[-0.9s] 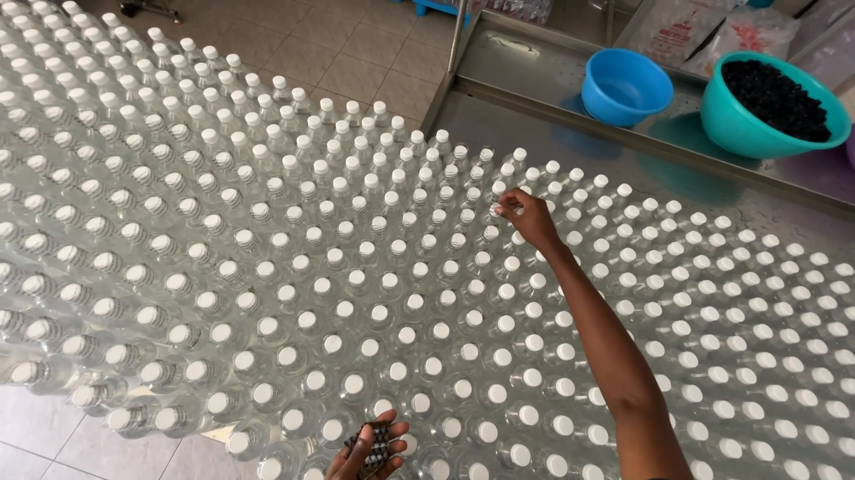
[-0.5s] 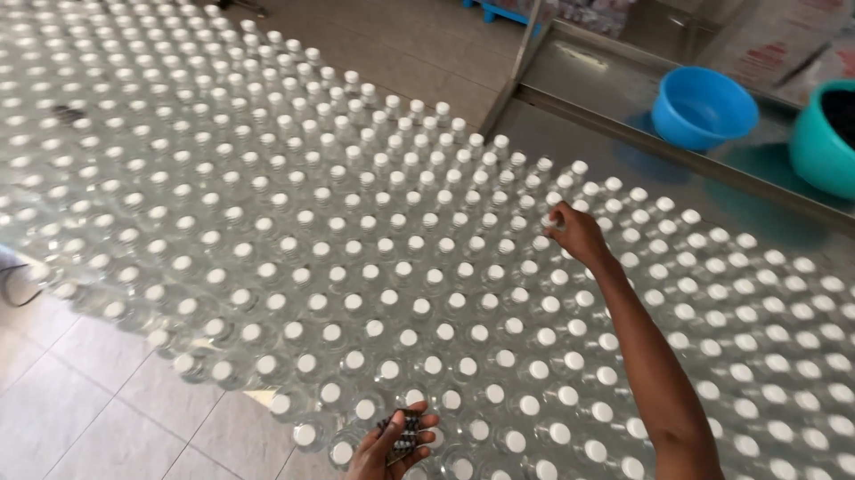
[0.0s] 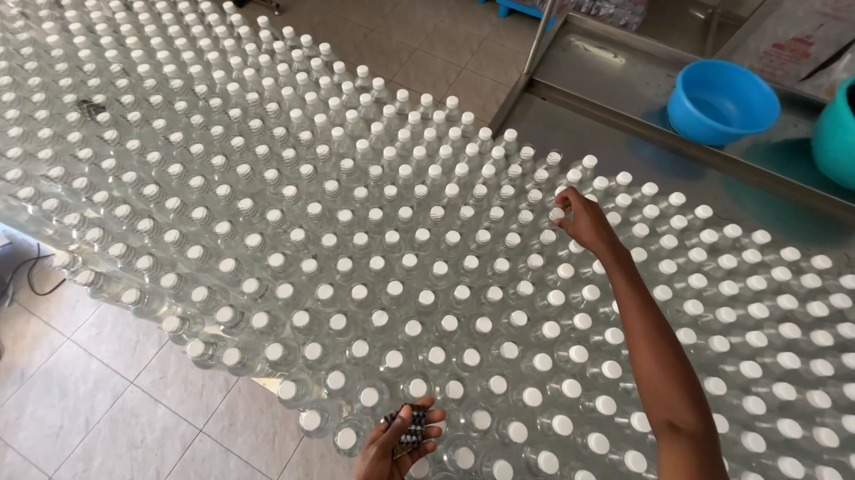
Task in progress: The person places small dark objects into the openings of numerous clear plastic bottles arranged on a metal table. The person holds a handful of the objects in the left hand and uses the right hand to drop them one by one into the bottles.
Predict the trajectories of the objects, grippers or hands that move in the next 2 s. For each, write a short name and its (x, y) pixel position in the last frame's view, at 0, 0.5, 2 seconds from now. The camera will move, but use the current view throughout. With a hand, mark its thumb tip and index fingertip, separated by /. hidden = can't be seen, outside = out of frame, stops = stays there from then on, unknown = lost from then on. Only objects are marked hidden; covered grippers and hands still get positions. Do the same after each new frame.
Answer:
bunch of black printed cap seals: (407, 427) (430, 419) (452, 428)
left hand: (405, 405)/(428, 403) (425, 399)/(451, 394) (458, 412)/(480, 414)
right hand: (554, 221)/(558, 205) (510, 303)/(510, 295) (469, 424)/(464, 404)

